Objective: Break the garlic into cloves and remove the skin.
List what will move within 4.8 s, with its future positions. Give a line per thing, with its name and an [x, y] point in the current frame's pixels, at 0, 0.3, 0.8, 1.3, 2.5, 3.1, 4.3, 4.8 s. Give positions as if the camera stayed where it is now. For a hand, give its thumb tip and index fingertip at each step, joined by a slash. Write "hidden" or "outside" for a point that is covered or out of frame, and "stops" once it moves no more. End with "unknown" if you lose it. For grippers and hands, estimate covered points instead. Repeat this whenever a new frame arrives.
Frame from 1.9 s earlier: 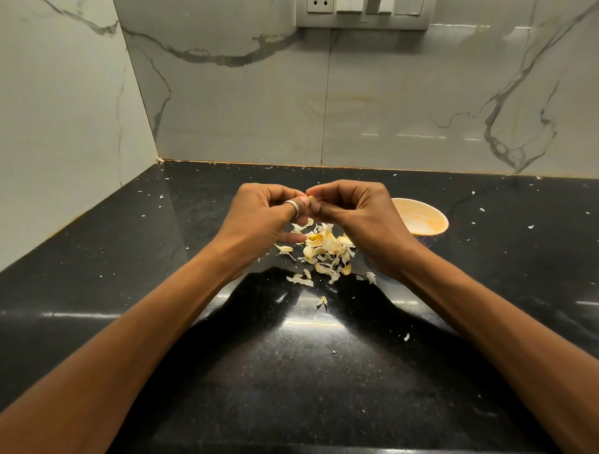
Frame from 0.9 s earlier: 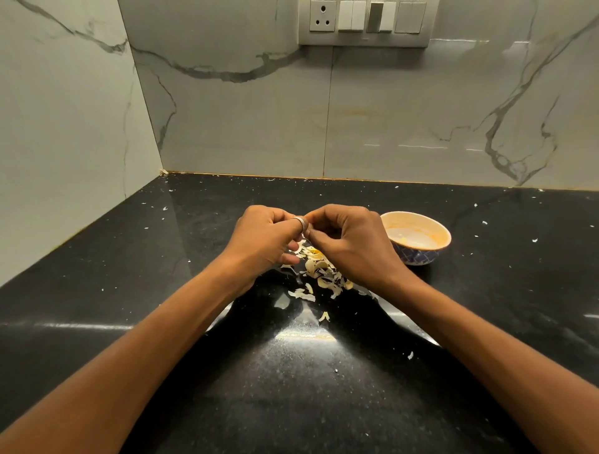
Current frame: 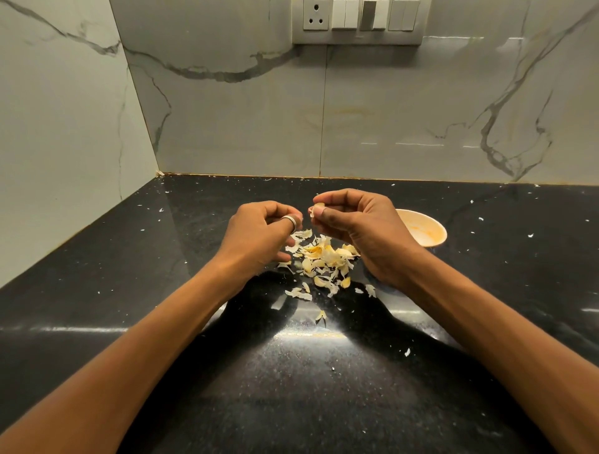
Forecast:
small garlic clove: [317, 209] [312, 215] [309, 222] [310, 223] [313, 221] [312, 228] stops
left hand: [295, 214]/[301, 217] [302, 220]/[307, 220] [306, 219]/[309, 229] [302, 223]/[311, 233] [312, 225]/[312, 218] [299, 227]/[305, 228] [298, 223]/[304, 231] [291, 222]/[298, 233]
right hand: [320, 215]/[317, 205] [315, 222]/[313, 211] [316, 229]/[310, 218] [315, 226]/[309, 221] [318, 226]/[312, 222] [316, 235]/[312, 225] [311, 227]/[307, 222] [314, 230]/[306, 228]

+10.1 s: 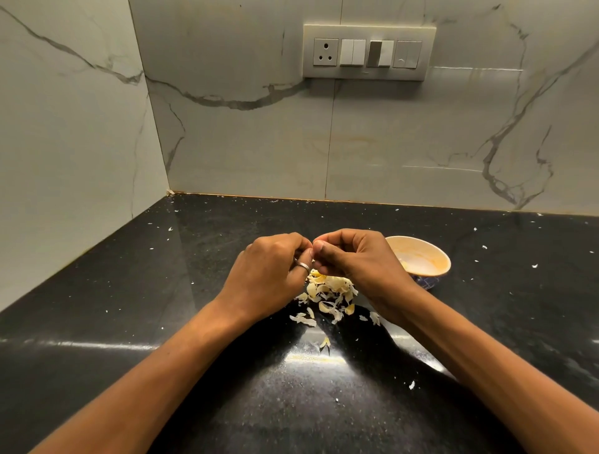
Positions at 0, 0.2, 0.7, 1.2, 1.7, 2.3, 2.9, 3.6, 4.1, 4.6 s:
right hand: [319, 246]/[314, 247] [317, 248]/[314, 250] [315, 251]/[310, 245] [315, 252]/[310, 248] [316, 256]/[313, 252] [315, 257]/[310, 253] [317, 255]/[306, 247] [313, 259]/[302, 245] [310, 263]/[308, 251] [314, 260]/[316, 258]

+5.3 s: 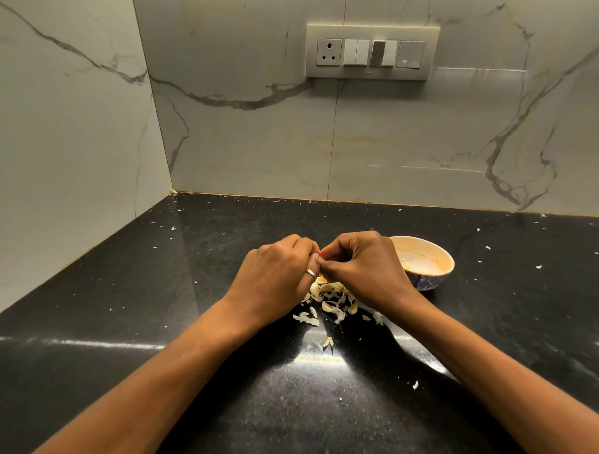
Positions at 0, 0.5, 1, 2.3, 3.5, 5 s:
small garlic clove: [318, 257] [319, 257] [317, 255] [331, 229] [318, 249] [324, 250]
left hand: [318, 253]/[315, 255] [317, 250]/[314, 252] [310, 248]/[312, 253] [309, 231]/[302, 238] [317, 250]/[317, 249] [309, 245]/[313, 238]
right hand: [318, 260]/[318, 259] [316, 258]/[319, 258] [316, 262]/[316, 254] [333, 239]/[326, 228] [323, 254]/[317, 243] [330, 262]/[315, 244]

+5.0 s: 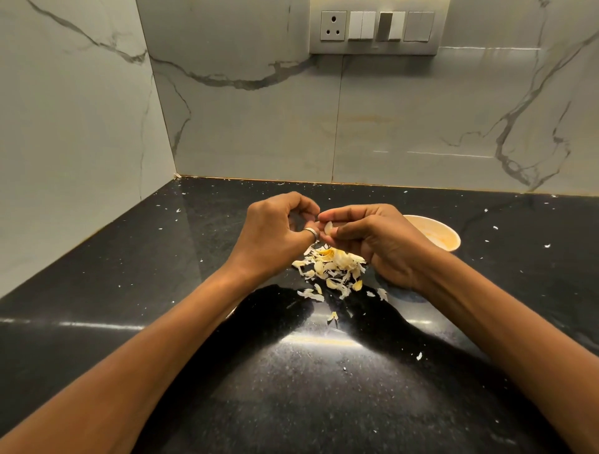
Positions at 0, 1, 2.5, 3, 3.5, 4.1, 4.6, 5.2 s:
small garlic clove: [328, 227] [327, 218] [321, 223] [322, 215] [323, 217] [323, 220] [322, 220] [320, 224]
left hand: [313, 223]/[317, 216] [322, 221]/[325, 220] [315, 219]/[321, 228] [316, 215]/[317, 209] [316, 218]/[319, 217] [318, 221]/[320, 221] [318, 221]/[320, 223] [317, 225]/[320, 227]
right hand: [334, 239]/[320, 222] [332, 225]/[331, 217] [320, 233]/[317, 222] [329, 223]/[321, 219] [327, 225]/[323, 221] [326, 226]/[322, 221] [325, 225]/[322, 222] [322, 228]/[318, 223]

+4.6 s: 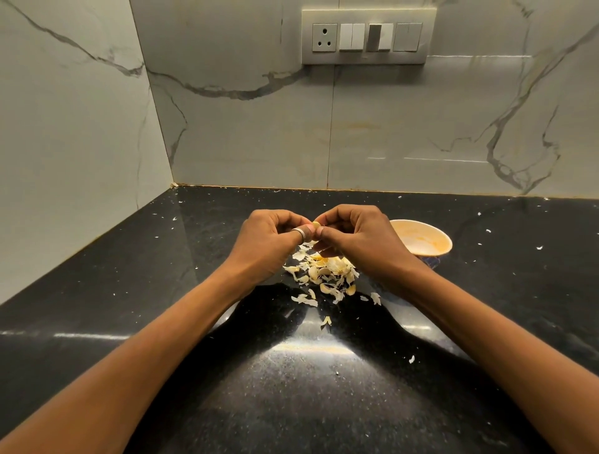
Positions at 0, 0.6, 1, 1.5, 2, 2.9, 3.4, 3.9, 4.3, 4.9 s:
small garlic clove: [315, 226] [313, 230] [312, 234] [316, 228] [322, 218] [322, 221] [321, 226] [321, 224] [344, 207] hidden
left hand: [311, 227]/[313, 229] [310, 231]/[314, 232] [309, 233]/[314, 239] [305, 229]/[311, 235] [301, 228]/[309, 234] [310, 224]/[314, 226] [310, 230]/[315, 232] [305, 229]/[310, 240] [298, 238]/[311, 236] [300, 242]/[315, 243]
right hand: [318, 230]/[316, 228] [315, 234]/[311, 229] [315, 239]/[309, 232] [320, 237]/[314, 230] [325, 228]/[319, 220] [325, 227]/[320, 222] [321, 230]/[315, 225] [322, 228]/[316, 222] [350, 209]/[344, 206] [403, 226]/[395, 226]

